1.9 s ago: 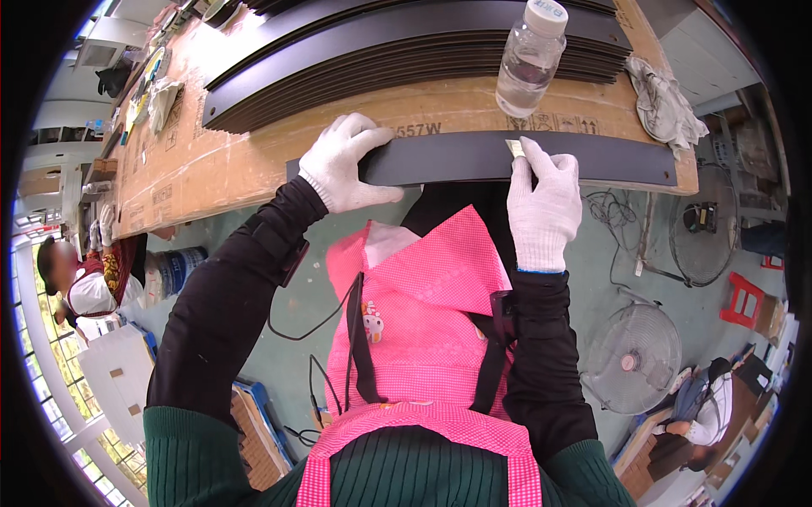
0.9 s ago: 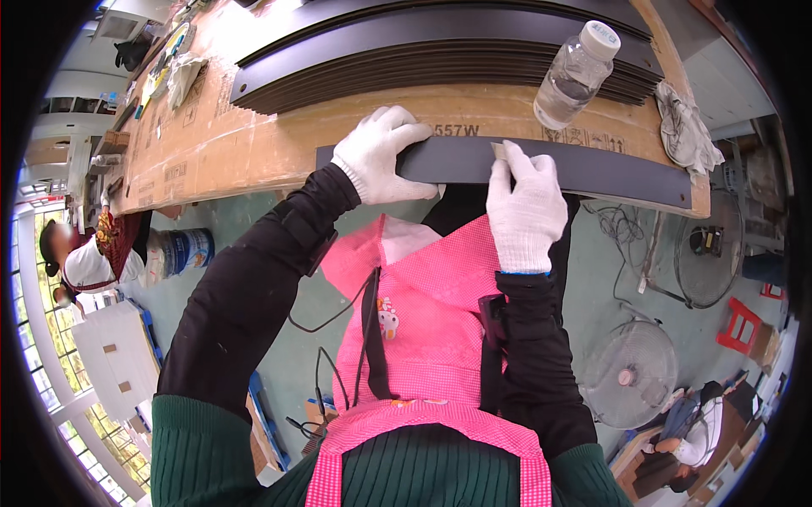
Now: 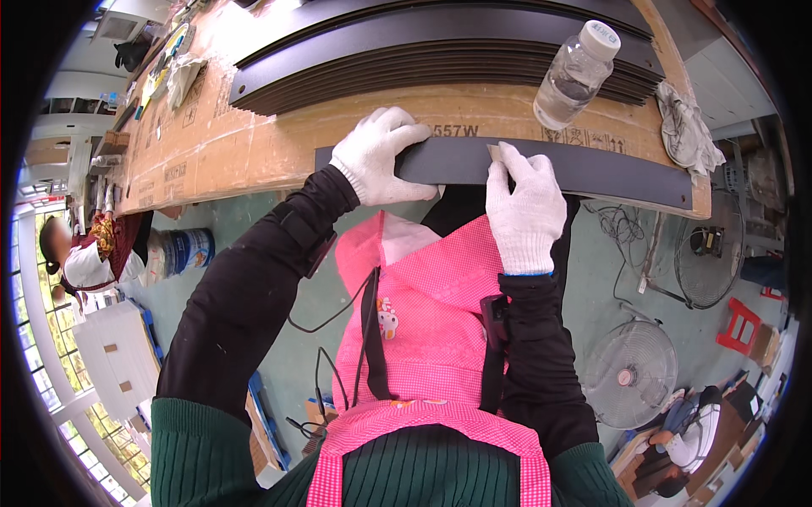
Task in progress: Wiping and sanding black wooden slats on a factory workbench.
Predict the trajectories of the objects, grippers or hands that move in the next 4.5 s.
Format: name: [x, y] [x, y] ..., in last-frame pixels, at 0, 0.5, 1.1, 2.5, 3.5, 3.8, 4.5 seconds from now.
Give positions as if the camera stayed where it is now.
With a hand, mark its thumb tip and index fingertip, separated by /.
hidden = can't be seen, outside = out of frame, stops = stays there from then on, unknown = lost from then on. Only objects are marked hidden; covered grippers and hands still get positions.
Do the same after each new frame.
long black wooden slat: [480, 161] [481, 162] [485, 163] [439, 146] stops
scraper blade with black taped handle: [499, 158] [500, 160] [507, 161] [589, 167] [582, 164] [579, 167] [560, 180]
left hand: [421, 188]/[427, 132] [423, 189]/[426, 132] [421, 189]/[426, 133] [411, 179]/[427, 116] [415, 174]/[429, 116] stops
right hand: [496, 164]/[499, 149] [496, 166]/[500, 150] [499, 165]/[504, 151] [588, 165]/[593, 156] [583, 165]/[590, 154] [581, 168]/[586, 155] [558, 182]/[564, 168]

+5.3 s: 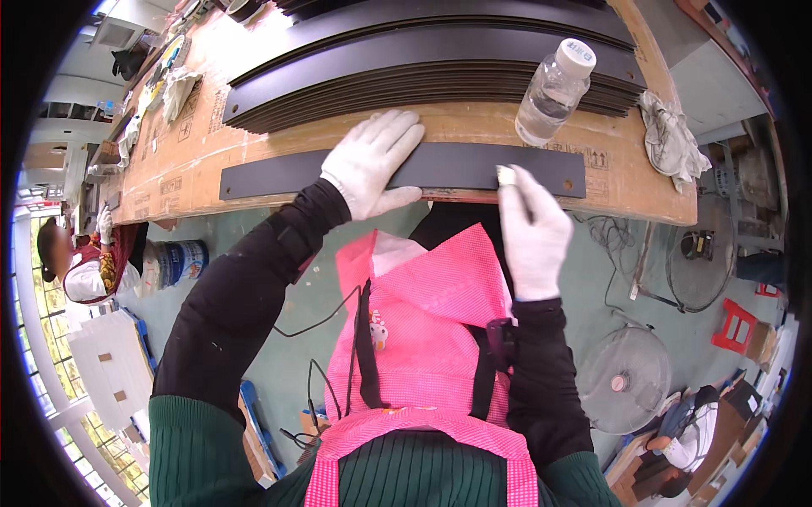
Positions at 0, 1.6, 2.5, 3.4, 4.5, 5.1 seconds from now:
long black wooden slat: [414, 166] [442, 163] [430, 166] [430, 166] [426, 165] [423, 168]
scraper blade with black taped handle: [510, 181] [583, 201] [566, 203] [559, 201] [623, 290] [597, 266]
left hand: [410, 189]/[419, 126] [420, 141]/[421, 126] [368, 138]/[370, 124] [367, 138]/[369, 125] [502, 273]/[504, 256] [387, 195]/[379, 145]
right hand: [507, 183]/[514, 166] [582, 204]/[587, 191] [569, 206]/[576, 189] [563, 202]/[570, 186] [634, 284]/[638, 267] [602, 262]/[608, 244]

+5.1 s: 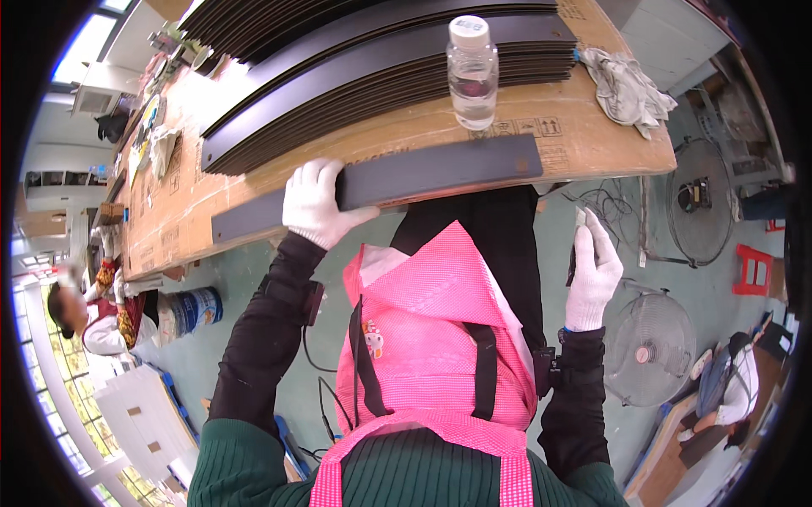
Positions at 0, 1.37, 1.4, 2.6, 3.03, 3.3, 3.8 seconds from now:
long black wooden slat: [386, 177] [426, 170] [426, 170] [435, 173] [422, 179] stops
scraper blade with black taped handle: [579, 234] [517, 161] [503, 167] [504, 154] [531, 158] [341, 205] [371, 198]
left hand: [361, 209]/[342, 165] [424, 199]/[399, 149] [423, 199]/[399, 150] [324, 238]/[304, 170] [271, 250]/[267, 186] [278, 251]/[273, 184] [278, 243]/[274, 183]
right hand: [581, 229]/[586, 210] [520, 159]/[525, 150] [506, 166]/[511, 156] [501, 156]/[507, 147] [525, 153]/[536, 144] [348, 207]/[349, 195] [377, 202]/[383, 185]

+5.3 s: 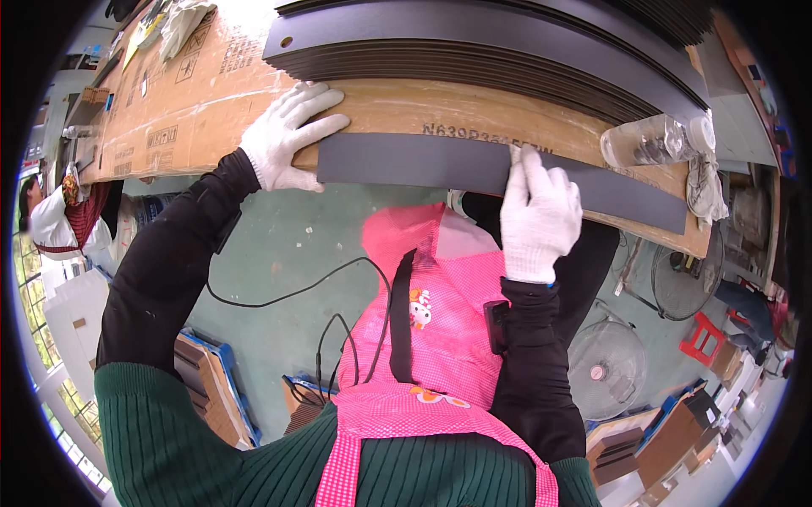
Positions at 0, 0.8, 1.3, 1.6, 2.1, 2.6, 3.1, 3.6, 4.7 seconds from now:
scraper blade with black taped handle: [518, 160] [492, 155] [462, 180] [495, 169] [446, 155] [414, 167] [438, 162] [402, 148] [343, 173]
left hand: [325, 189]/[339, 115] [325, 189]/[340, 115] [323, 188]/[344, 115] [321, 188]/[343, 116] [327, 194]/[345, 116] [326, 191]/[348, 115] [327, 188]/[348, 115] [331, 179]/[352, 116] [335, 187]/[342, 94]
right hand: [517, 165]/[525, 154] [487, 165]/[493, 148] [457, 187]/[463, 169] [484, 177]/[486, 159] [441, 162]/[444, 148] [414, 173]/[416, 160] [429, 170]/[433, 154] [385, 157]/[385, 143] [343, 175]/[340, 166]

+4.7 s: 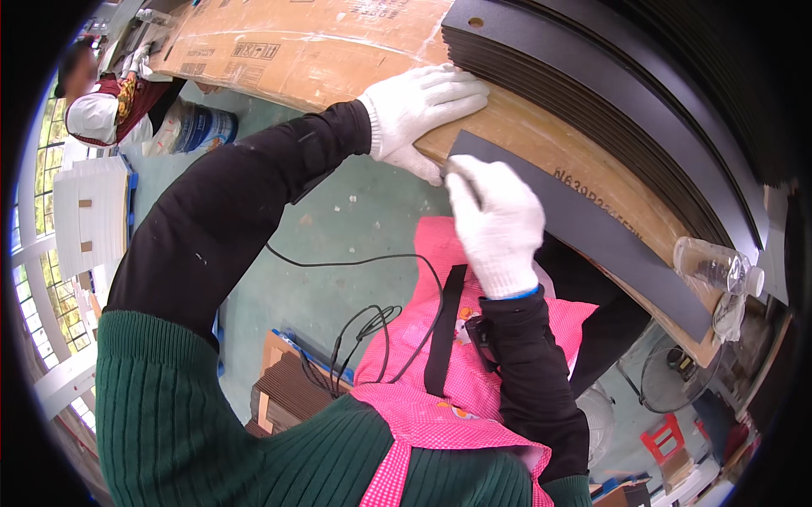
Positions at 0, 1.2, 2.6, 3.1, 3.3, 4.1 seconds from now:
scraper blade with black taped handle: [454, 171] [603, 168] [595, 155] [636, 282] [628, 299] [623, 282]
left hand: [436, 180]/[485, 94] [411, 166]/[459, 109] [429, 176]/[468, 110] [414, 161]/[474, 111] [410, 152]/[470, 104] [411, 158]/[463, 103]
right hand: [460, 176]/[460, 165] [459, 200]/[502, 153] [604, 177]/[605, 170] [623, 295]/[632, 275] [618, 299]/[642, 273] [613, 287]/[629, 272]

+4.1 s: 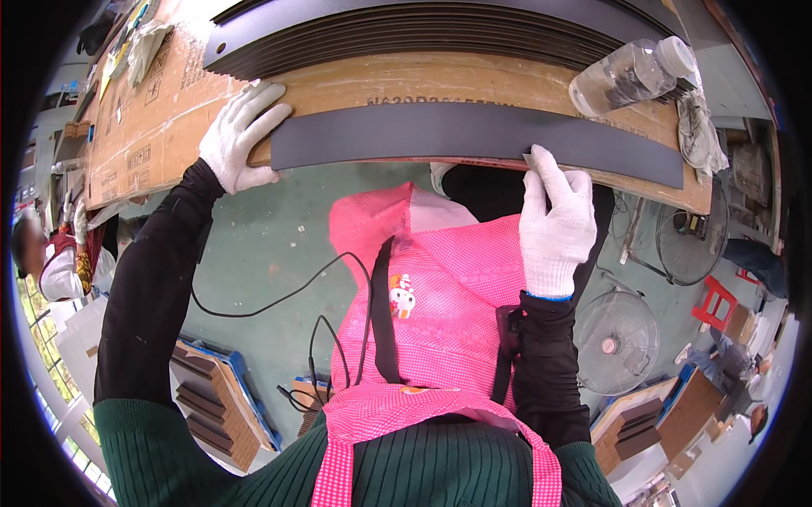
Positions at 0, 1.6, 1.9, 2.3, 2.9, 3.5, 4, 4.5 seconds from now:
long black wooden slat: [487, 131] [487, 131] [487, 131] [487, 131] [487, 131] [487, 131] [523, 134] [489, 131]
scraper blade with black taped handle: [530, 165] [523, 167] [523, 168] [531, 169] [543, 166] [350, 142] [691, 208] [670, 193]
left hand: [275, 173]/[284, 104] [275, 175]/[283, 103] [276, 176]/[283, 103] [277, 175]/[283, 103] [283, 177]/[282, 102] [271, 171]/[284, 104] [272, 170]/[279, 105] [296, 160]/[321, 67]
right hand: [527, 177]/[532, 151] [527, 178]/[530, 153] [525, 180]/[530, 153] [529, 182]/[533, 154] [544, 177]/[547, 153] [342, 96]/[323, 108] [703, 193]/[694, 173] [683, 174]/[675, 165]

